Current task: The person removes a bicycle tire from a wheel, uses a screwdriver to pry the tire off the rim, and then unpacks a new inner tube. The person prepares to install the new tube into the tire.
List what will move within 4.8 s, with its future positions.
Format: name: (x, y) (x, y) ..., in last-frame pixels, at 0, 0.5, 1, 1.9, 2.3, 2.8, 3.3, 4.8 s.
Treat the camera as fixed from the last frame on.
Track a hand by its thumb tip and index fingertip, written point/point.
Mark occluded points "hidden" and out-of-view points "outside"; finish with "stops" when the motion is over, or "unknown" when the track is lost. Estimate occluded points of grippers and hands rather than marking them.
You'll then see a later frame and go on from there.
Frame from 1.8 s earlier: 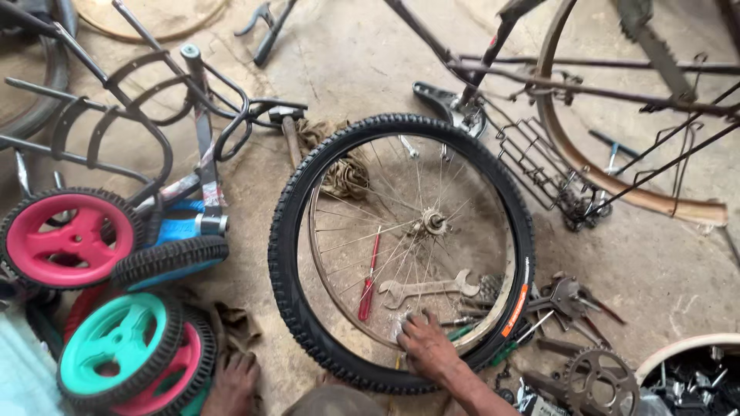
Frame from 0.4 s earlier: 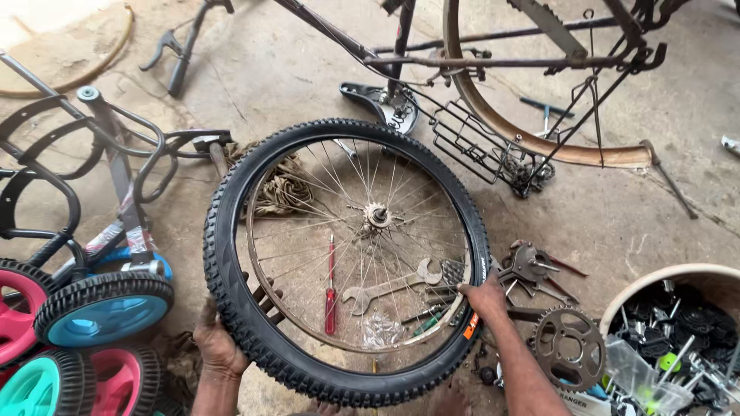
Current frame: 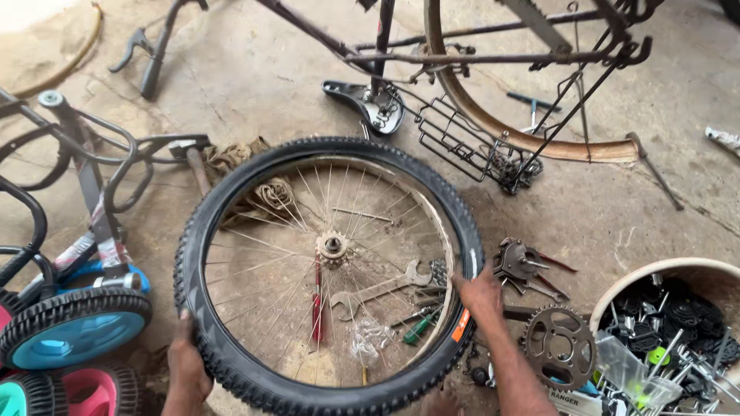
left hand: (189, 310)/(208, 307) (211, 291)/(178, 295) (204, 301)/(171, 292) (201, 297)/(161, 282) (204, 330)/(183, 319) (237, 367)/(186, 382) (235, 368)/(197, 368) (288, 374)/(252, 336)
right hand: (452, 276)/(491, 261) (456, 270)/(486, 277) (439, 216)/(469, 202) (443, 247)/(473, 232) (443, 248)/(473, 237) (444, 273)/(476, 266) (437, 317)/(468, 316) (391, 349)/(403, 315)

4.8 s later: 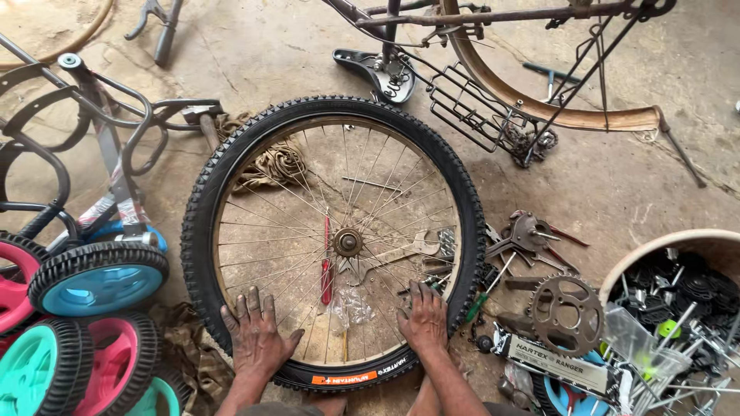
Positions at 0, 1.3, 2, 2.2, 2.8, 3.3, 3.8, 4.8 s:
black knobby bicycle tire: (334, 244) (323, 228) (346, 232) (341, 239) (333, 246) (341, 250) (484, 124) (505, 122)
spoked metal wheel rim: (339, 242) (332, 232) (346, 237) (343, 242) (340, 246) (345, 243) (378, 224) (282, 230)
left hand: (301, 332)/(265, 294) (242, 327)/(186, 327) (258, 345)/(245, 341) (252, 335)/(236, 336) (213, 319)/(226, 315) (211, 304)/(245, 295) (228, 193)/(309, 181) (315, 145)/(301, 131)
right hand: (401, 314)/(414, 281) (461, 274)/(483, 261) (423, 268)/(431, 252) (419, 270)/(430, 252) (410, 294)/(426, 270) (297, 371)/(287, 332) (536, 153)/(563, 110) (586, 164)/(620, 148)

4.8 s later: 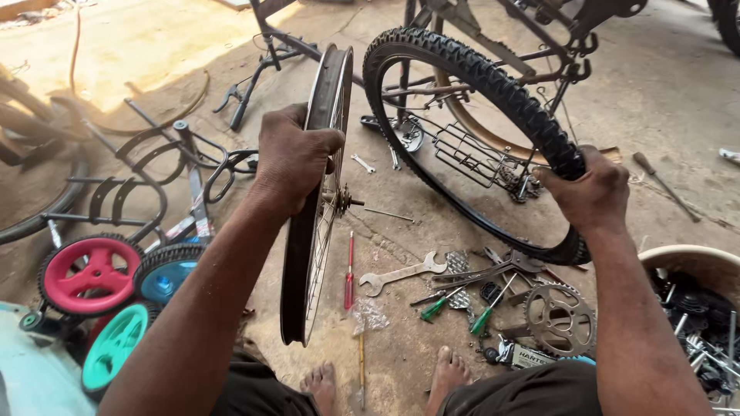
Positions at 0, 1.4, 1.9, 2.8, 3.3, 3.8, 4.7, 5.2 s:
black knobby bicycle tire: (478, 147) (440, 149) (401, 206) (363, 250) stops
spoked metal wheel rim: (318, 196) (368, 233) stops
left hand: (340, 141)/(333, 136) (319, 274)/(311, 280) (213, 155)/(221, 161) (272, 277)/(248, 285) (278, 271)/(244, 258) (281, 252)/(249, 237) (274, 250)/(248, 236) (275, 248)/(249, 238)
right hand: (538, 173)/(563, 162) (478, 176)/(504, 159) (383, 253)/(389, 239) (356, 318)/(361, 308) (452, 234)/(461, 230) (466, 239)/(501, 218) (469, 231)/(497, 213) (470, 221)/(495, 211)

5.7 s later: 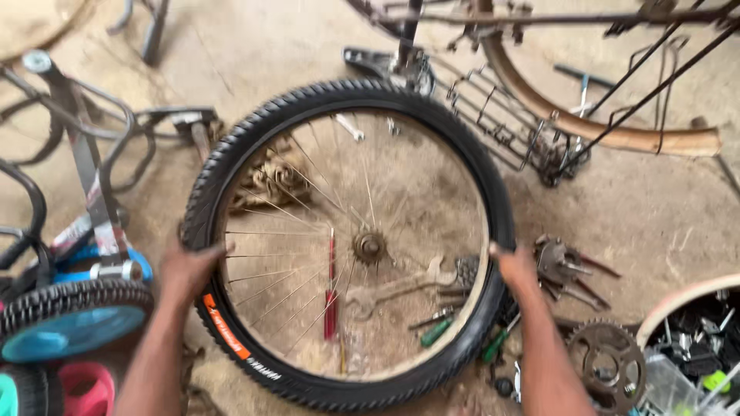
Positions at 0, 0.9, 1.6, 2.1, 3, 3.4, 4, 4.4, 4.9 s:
black knobby bicycle tire: (348, 245) (349, 243) (348, 250) (342, 243) (349, 246) (355, 244) (362, 234) (346, 224) (335, 219)
spoked metal wheel rim: (354, 244) (356, 243) (352, 248) (354, 242) (357, 244) (359, 243) (362, 237) (354, 231) (349, 229)
left hand: (230, 249)/(183, 225) (218, 268)/(208, 251) (237, 284)/(186, 269) (225, 264)/(176, 243) (237, 311)/(210, 311) (230, 295)/(203, 290) (252, 330)/(250, 322) (259, 319)/(205, 322) (246, 297)/(204, 282)
right hand: (489, 247)/(507, 250) (477, 190)/(508, 172) (480, 226)/(515, 218) (458, 178)/(495, 148) (472, 216)/(515, 204) (474, 228)/(517, 218) (474, 237)/(520, 229) (473, 273)/(517, 263) (455, 388)/(457, 380)

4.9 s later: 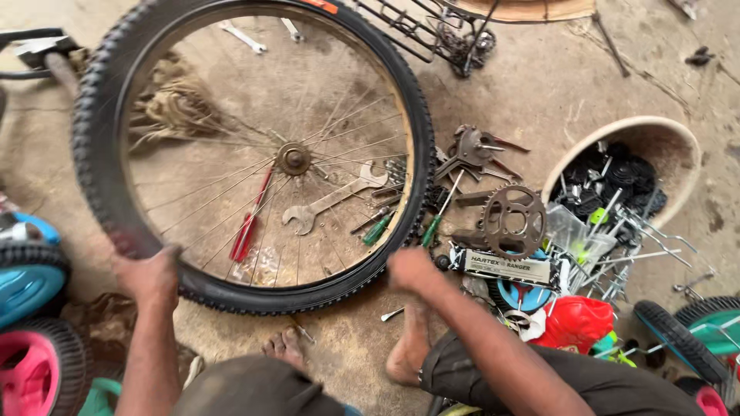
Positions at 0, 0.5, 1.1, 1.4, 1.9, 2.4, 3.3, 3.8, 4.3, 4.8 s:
black knobby bicycle tire: (254, 144) (263, 153) (285, 153) (289, 148) (285, 146) (289, 150) (287, 142) (277, 152) (279, 146) (286, 137)
spoked metal wheel rim: (268, 147) (276, 152) (291, 153) (297, 152) (292, 149) (296, 152) (294, 148) (288, 153) (289, 149) (291, 143)
small metal tire lever: (405, 310) (340, 290) (245, 260) (213, 256) (214, 267) (189, 294) (268, 292) (247, 319) (258, 302) (221, 267)
left hand: (177, 239)/(125, 235) (174, 228)/(127, 231) (174, 232)/(134, 231) (176, 242)/(135, 238) (178, 241)/(146, 233) (182, 242)/(158, 230) (181, 240)/(160, 236) (211, 264)/(185, 267) (167, 216)/(104, 227) (171, 225)/(116, 231)
right hand: (403, 278)/(405, 272) (381, 315)/(378, 312) (259, 269)/(250, 268) (228, 262)/(215, 260) (230, 270)/(225, 279) (184, 309)/(188, 299) (279, 320)/(279, 326) (245, 341)/(250, 339) (288, 304)/(276, 301) (242, 265)/(245, 273)

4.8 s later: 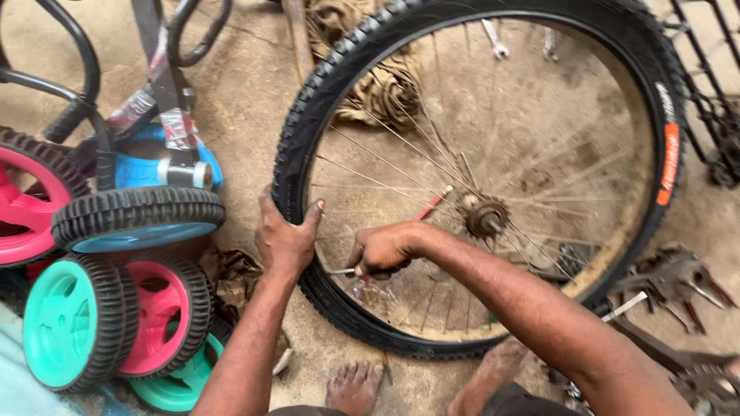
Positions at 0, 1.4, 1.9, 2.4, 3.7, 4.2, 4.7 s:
black knobby bicycle tire: (478, 168) (477, 166) (457, 169) (467, 170) (470, 166) (483, 166) (472, 165)
small metal tire lever: (348, 272) (365, 297) (336, 322) (370, 288) (311, 369) (381, 307) (376, 331)
left hand: (320, 205)/(270, 185) (324, 202)/(278, 187) (325, 227)/(295, 208) (316, 191)/(263, 167) (321, 195)/(274, 179) stops
right hand: (365, 274)/(363, 282) (365, 314)/(372, 319) (321, 320)/(323, 331) (382, 306)/(373, 286) (328, 382)/(331, 359) (397, 305)/(386, 306) (379, 350)/(379, 349)

